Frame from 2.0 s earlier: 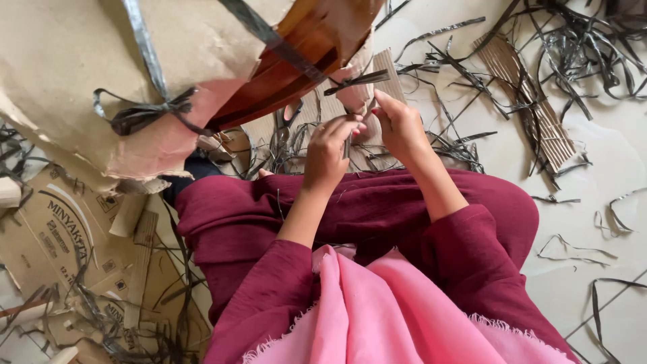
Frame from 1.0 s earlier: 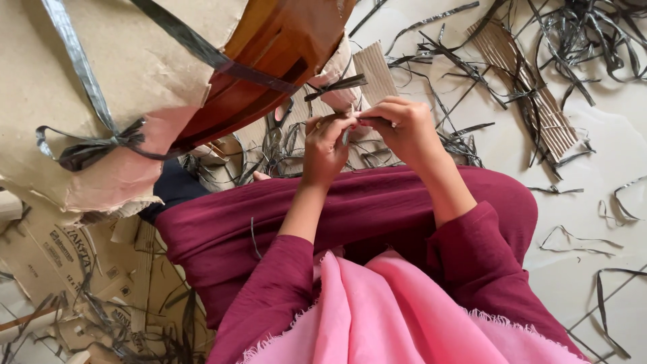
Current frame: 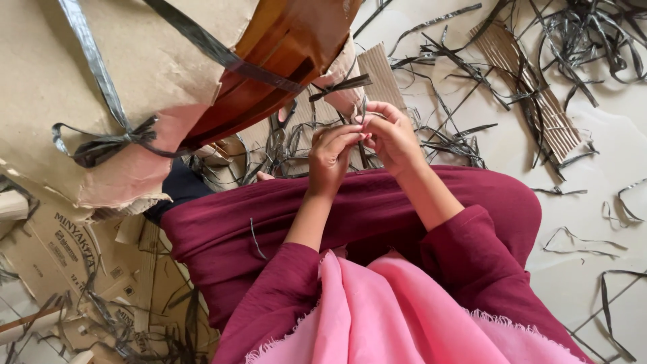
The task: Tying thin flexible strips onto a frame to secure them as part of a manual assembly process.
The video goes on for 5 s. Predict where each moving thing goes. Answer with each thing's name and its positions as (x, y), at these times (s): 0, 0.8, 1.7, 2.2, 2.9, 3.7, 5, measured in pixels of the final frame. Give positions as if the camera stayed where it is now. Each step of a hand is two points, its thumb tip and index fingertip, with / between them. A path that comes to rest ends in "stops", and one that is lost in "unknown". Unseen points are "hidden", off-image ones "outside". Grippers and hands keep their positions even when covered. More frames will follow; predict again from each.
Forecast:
dark plastic tying strip: (361, 117) (351, 121) (346, 115) (351, 114) (353, 120) (354, 118) (350, 115)
left hand: (358, 136)/(365, 136) (340, 131)/(340, 132) (329, 118)/(330, 122) (350, 118)/(346, 115) (352, 116)/(348, 116) (352, 122)/(349, 117) (346, 122)/(345, 116)
right hand: (364, 125)/(365, 107) (374, 112)/(370, 115) (372, 103)/(361, 107) (362, 110)/(365, 110) (356, 147)/(359, 147) (364, 126)/(355, 122) (355, 118)/(359, 108)

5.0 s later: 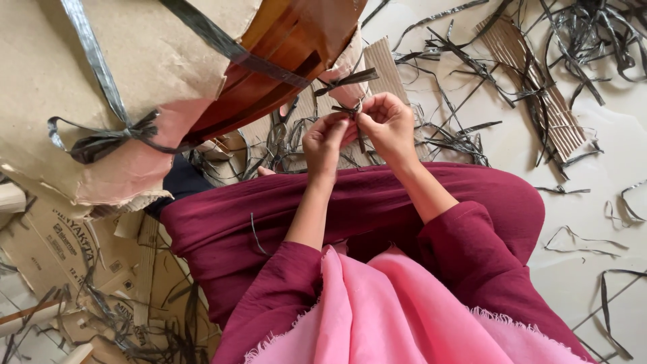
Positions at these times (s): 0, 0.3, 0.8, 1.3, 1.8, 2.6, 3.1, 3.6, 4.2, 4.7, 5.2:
dark plastic tying strip: (353, 112) (356, 111) (358, 112) (352, 115) (351, 111) (373, 106) (366, 113) (374, 108) hidden hidden hidden
left hand: (349, 119)/(348, 113) (351, 118)/(347, 114) (355, 121)/(349, 118) (348, 118)/(344, 118) (342, 116)/(337, 116) (344, 184)/(352, 175) (341, 180)/(330, 158) (337, 187)/(341, 175) (332, 206)/(324, 194) (330, 214)/(326, 201) (324, 218)/(324, 205)
right hand: (358, 115)/(362, 106) (353, 115)/(365, 103) (356, 120)/(356, 113) (364, 124)/(363, 124) (373, 110)/(376, 111) (383, 141)/(389, 144) (368, 164)/(354, 154) (369, 157)/(370, 156) (263, 185)/(254, 175) (268, 181)/(268, 179) (289, 184)/(298, 178)

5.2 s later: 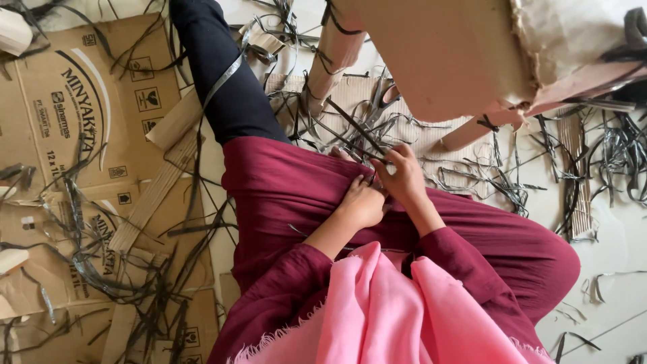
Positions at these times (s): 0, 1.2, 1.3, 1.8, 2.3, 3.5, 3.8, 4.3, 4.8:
thin dark plastic tying strip: hidden hidden hidden hidden hidden hidden hidden (365, 152) (378, 130)
left hand: (388, 206)/(384, 195) (372, 220)/(364, 221) (367, 225)/(360, 225) (378, 222)/(373, 219) (370, 211)/(370, 209) (369, 214)/(364, 214) (370, 213)/(364, 210) stops
right hand: (374, 162)/(385, 160) (280, 130)/(278, 127) (268, 120)/(267, 116) (295, 129)/(297, 127) (312, 173)/(315, 169) (350, 158)/(353, 160) (350, 130)/(355, 131) (358, 157)/(358, 160) (362, 147)/(366, 145)

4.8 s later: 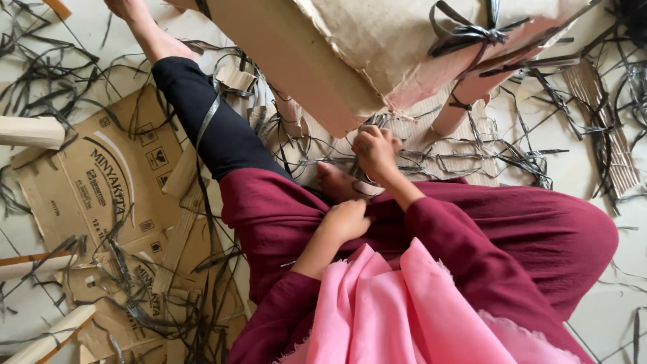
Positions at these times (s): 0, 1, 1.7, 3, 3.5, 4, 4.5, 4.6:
thin dark plastic tying strip: (366, 128) (480, 132) (472, 80) (461, 128) (475, 131) (455, 138) (451, 131) (449, 131)
left hand: (368, 216)/(364, 209) (438, 135)/(443, 138) (416, 106)/(397, 90) (455, 130)/(467, 130) (462, 131)/(467, 135) (448, 138)/(456, 135) (441, 129)/(428, 116) (439, 129)/(427, 116)
right hand: (355, 149)/(357, 146) (515, 133)/(512, 135) (508, 83)/(505, 81) (454, 144)/(451, 148) (487, 139)/(485, 134) (456, 140)/(459, 135) (457, 134)/(453, 139) (455, 134)/(450, 139)

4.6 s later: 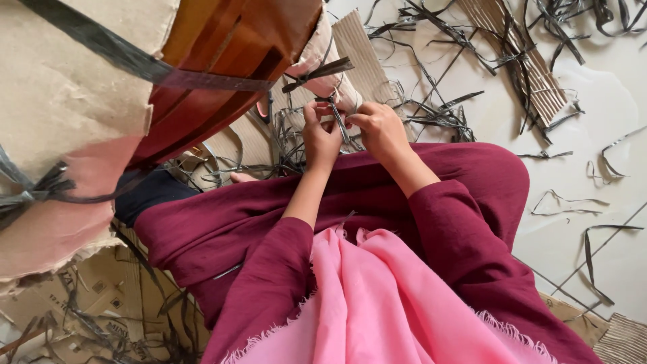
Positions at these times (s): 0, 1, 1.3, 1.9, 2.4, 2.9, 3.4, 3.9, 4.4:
left hand: (341, 114)/(323, 104) (329, 126)/(336, 127) (321, 124)/(326, 123) (341, 114)/(351, 123) (334, 113)/(347, 120) stops
right hand: (356, 118)/(352, 124) (365, 107)/(366, 109) (366, 91)/(368, 94) (378, 113)/(375, 116) (382, 75)/(374, 77) (380, 113)/(384, 102) (365, 89)/(363, 100) (380, 122)/(378, 104) (360, 88)/(362, 90)

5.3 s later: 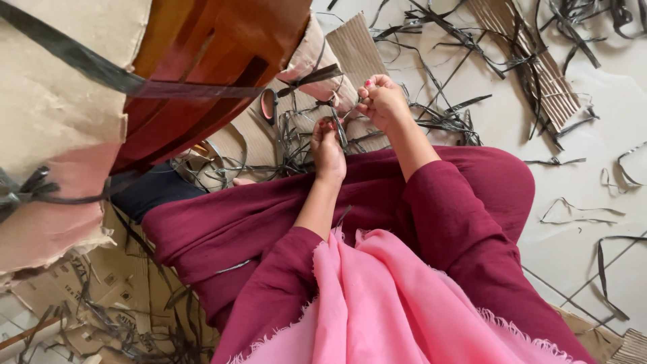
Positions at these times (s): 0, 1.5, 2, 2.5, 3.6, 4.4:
left hand: (329, 121)/(332, 126) (357, 110)/(355, 107) (349, 111)/(345, 109) (346, 111)/(341, 110) (353, 117)/(321, 104) (345, 117)/(316, 98)
right hand: (367, 79)/(368, 79) (366, 106)/(364, 102) (362, 109)/(358, 105) (365, 111)/(360, 112) (356, 114)/(355, 114) (369, 108)/(363, 108)

